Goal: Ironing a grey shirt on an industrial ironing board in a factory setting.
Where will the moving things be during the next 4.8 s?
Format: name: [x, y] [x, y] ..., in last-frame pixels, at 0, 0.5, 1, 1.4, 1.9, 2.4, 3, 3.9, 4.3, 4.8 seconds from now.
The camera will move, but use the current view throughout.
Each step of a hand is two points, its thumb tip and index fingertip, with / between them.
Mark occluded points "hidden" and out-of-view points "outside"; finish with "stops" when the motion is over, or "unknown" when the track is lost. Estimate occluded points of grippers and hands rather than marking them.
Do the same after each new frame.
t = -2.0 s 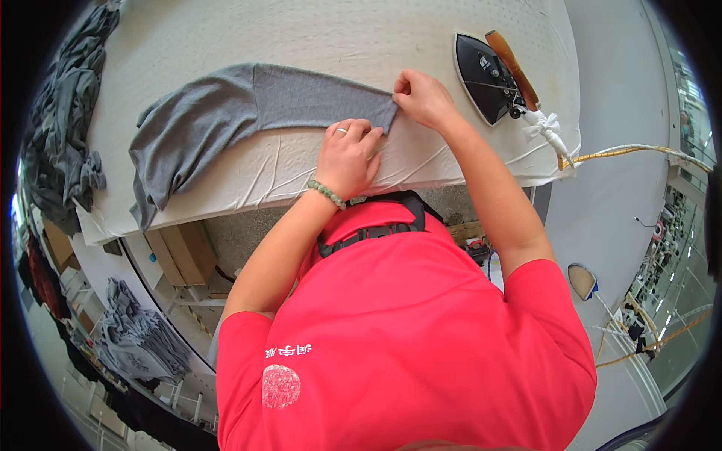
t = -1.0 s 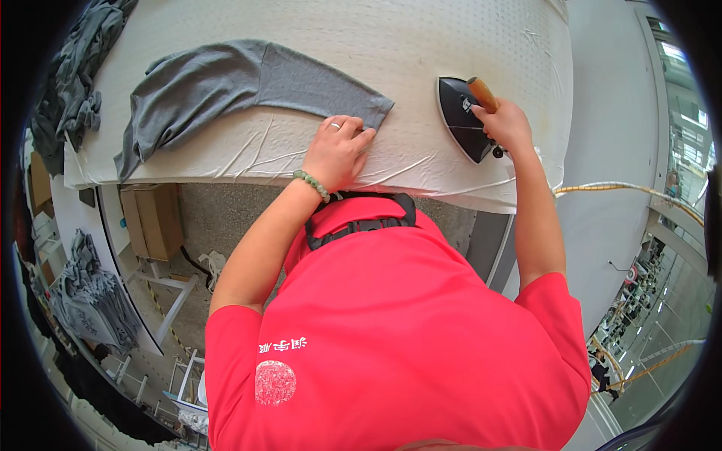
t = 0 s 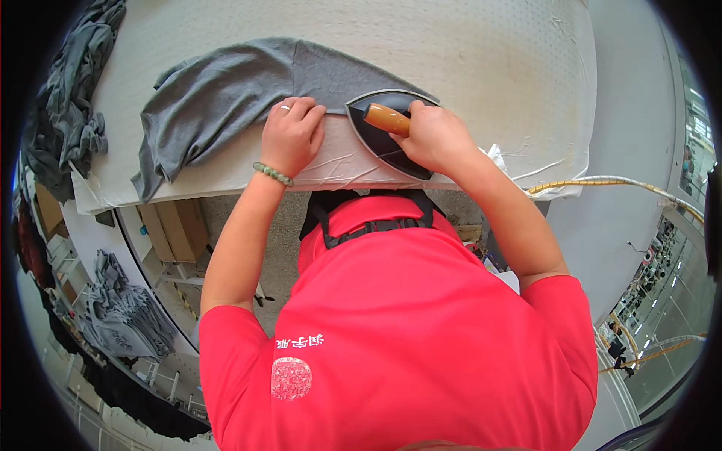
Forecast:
grey hooded shirt with MERCI print: [265, 79] [265, 79] [273, 87] [246, 88] [348, 39] [378, 58] [373, 47] [342, 124] [340, 137] [323, 135]
black steam iron with wooden handle: [393, 130] [322, 113] [465, 72] [491, 71] stops
left hand: [323, 123]/[326, 110] [180, 123]/[173, 111] [162, 112]/[160, 109] [143, 73]/[136, 75] [212, 148]/[204, 143] [278, 129]/[270, 117] [224, 81]/[225, 72] [267, 210]/[254, 207] [294, 274]/[279, 267] [212, 238]/[206, 229]
right hand: [397, 134]/[417, 121] [337, 117]/[354, 104] [477, 60]/[489, 67] [312, 39]/[319, 24] [488, 84]/[488, 81] [456, 128]/[460, 127] [499, 108]/[502, 104] [445, 150]/[445, 144] [427, 131]/[431, 124] [381, 83]/[383, 77]

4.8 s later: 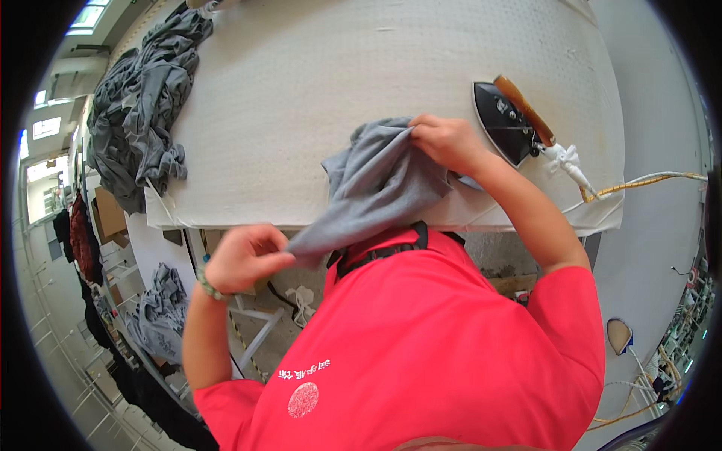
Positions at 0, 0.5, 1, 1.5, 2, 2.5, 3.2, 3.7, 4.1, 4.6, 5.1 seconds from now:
grey hooded shirt with MERCI print: [378, 186] [252, 36] [359, 87] [376, 69] [374, 100] [361, 113] [357, 113] [355, 109] [365, 107] [367, 100] [361, 97]
left hand: [282, 258]/[278, 250] [155, 16]/[150, 7] outside outside [328, 116]/[338, 98] [244, 128]/[253, 112] [317, 197]/[325, 196] [292, 219]/[287, 219] [364, 73]/[365, 63] [414, 58]/[415, 52] [415, 51]/[413, 49]
right hand: [418, 139]/[420, 135] [482, 83]/[485, 68] [503, 159]/[512, 159] [378, 174]/[388, 169] [307, 193]/[309, 188] [251, 263]/[267, 242] [428, 172]/[438, 159] [423, 168]/[434, 156] [436, 79]/[444, 79] [422, 58]/[427, 63] [419, 68]/[423, 73]

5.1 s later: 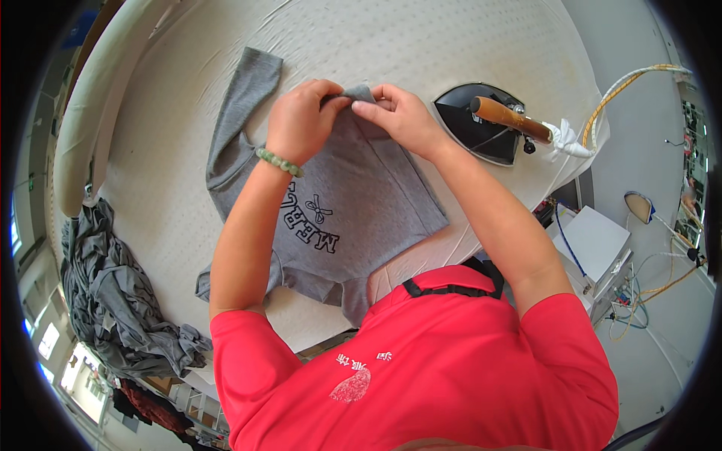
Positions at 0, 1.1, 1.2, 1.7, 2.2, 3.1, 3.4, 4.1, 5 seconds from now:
grey hooded shirt with MERCI print: [322, 197] [347, 196] [349, 197] [348, 215] [362, 205] [334, 193] [334, 191] [349, 213] [343, 193]
left hand: [343, 100]/[337, 95] [355, 79]/[354, 73] [359, 91]/[359, 78] [394, 132]/[375, 93] [393, 125]/[369, 89] [421, 177]/[404, 141] [372, 274]/[369, 257] [369, 296]/[356, 287] [380, 120]/[362, 91]
right hand: [360, 116]/[366, 115] [426, 195]/[434, 180] [402, 154]/[409, 139] [428, 200]/[437, 195] [441, 206]/[450, 201] [432, 206]/[440, 176] [404, 201]/[411, 160] [418, 191]/[423, 154] [370, 84]/[378, 81]

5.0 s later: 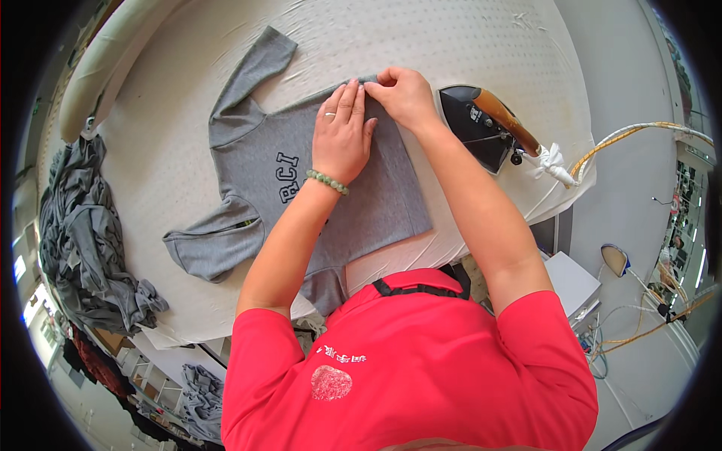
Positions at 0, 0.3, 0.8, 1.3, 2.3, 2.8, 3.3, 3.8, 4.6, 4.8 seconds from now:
grey hooded shirt with MERCI print: [322, 180] [308, 176] [317, 177] [309, 179] [315, 188] [315, 188] [315, 188] [315, 188] [315, 175] [313, 193]
left hand: [372, 119]/[361, 89] [379, 121]/[367, 88] [394, 151]/[382, 116] [396, 143]/[383, 103] [278, 265]/[264, 261] [312, 246]/[303, 232] [356, 181]/[351, 153] [418, 218]/[407, 190] [311, 288]/[303, 293] [287, 281]/[290, 284]
right hand: [370, 85]/[379, 85] [382, 106]/[385, 110] [407, 208]/[412, 196] [417, 214]/[425, 196] [398, 189]/[399, 155] [379, 202]/[391, 156] [393, 199]/[396, 164] [337, 120]/[347, 70] [409, 217]/[409, 174] [384, 210]/[371, 190]

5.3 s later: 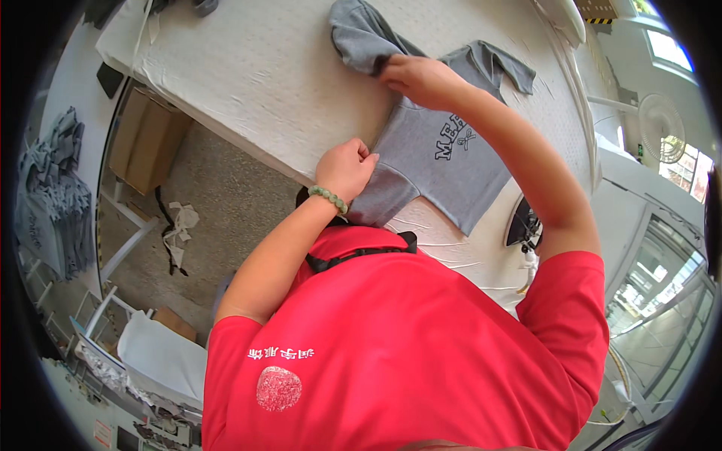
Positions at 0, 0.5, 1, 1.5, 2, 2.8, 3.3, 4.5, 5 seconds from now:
grey hooded shirt with MERCI print: [457, 147] [455, 148] [460, 138] [460, 143] [463, 141] [462, 143] [458, 132] [463, 132] [446, 138]
left hand: [374, 156]/[364, 160] [375, 162]/[365, 161] [369, 151]/[388, 123] [378, 161]/[376, 156] [383, 163]/[378, 159] [356, 205]/[342, 201] [361, 161]/[351, 163] [419, 55]/[426, 44] [429, 50]/[451, 49]
right hand: [395, 86]/[392, 84] [396, 108]/[394, 104] [412, 154]/[415, 148] [410, 190]/[413, 187] [408, 185]/[412, 181] [371, 151]/[382, 111] [379, 145]/[381, 110] [456, 45]/[460, 41] [502, 67]/[506, 58]

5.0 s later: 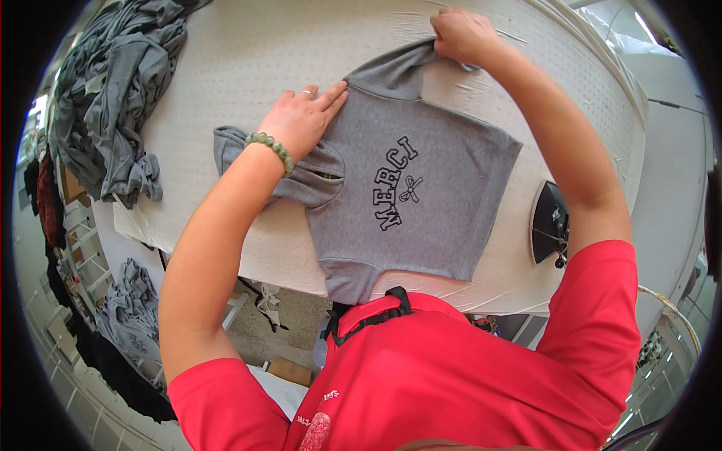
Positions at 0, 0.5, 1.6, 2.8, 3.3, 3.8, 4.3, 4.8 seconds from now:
grey hooded shirt with MERCI print: [406, 183] [404, 185] [405, 185] [401, 187] [401, 187] [409, 182] [419, 161] [431, 172]
black steam iron with wooden handle: [549, 223] [549, 223] [549, 223] [457, 149] [352, 125] [401, 138] [346, 257] [339, 235]
left hand: [319, 116]/[345, 90] [318, 117]/[346, 92] [329, 111]/[356, 88] [319, 109]/[345, 82] [297, 144]/[302, 135] [344, 285]/[339, 283] [349, 288]/[353, 290] [352, 292]/[356, 292]
right hand: [430, 51]/[433, 33] [383, 99]/[393, 98] [415, 105]/[420, 102] [468, 144]/[489, 134] [341, 108]/[366, 97] [396, 123]/[421, 111] [350, 262]/[360, 234] [334, 231]/[347, 211]

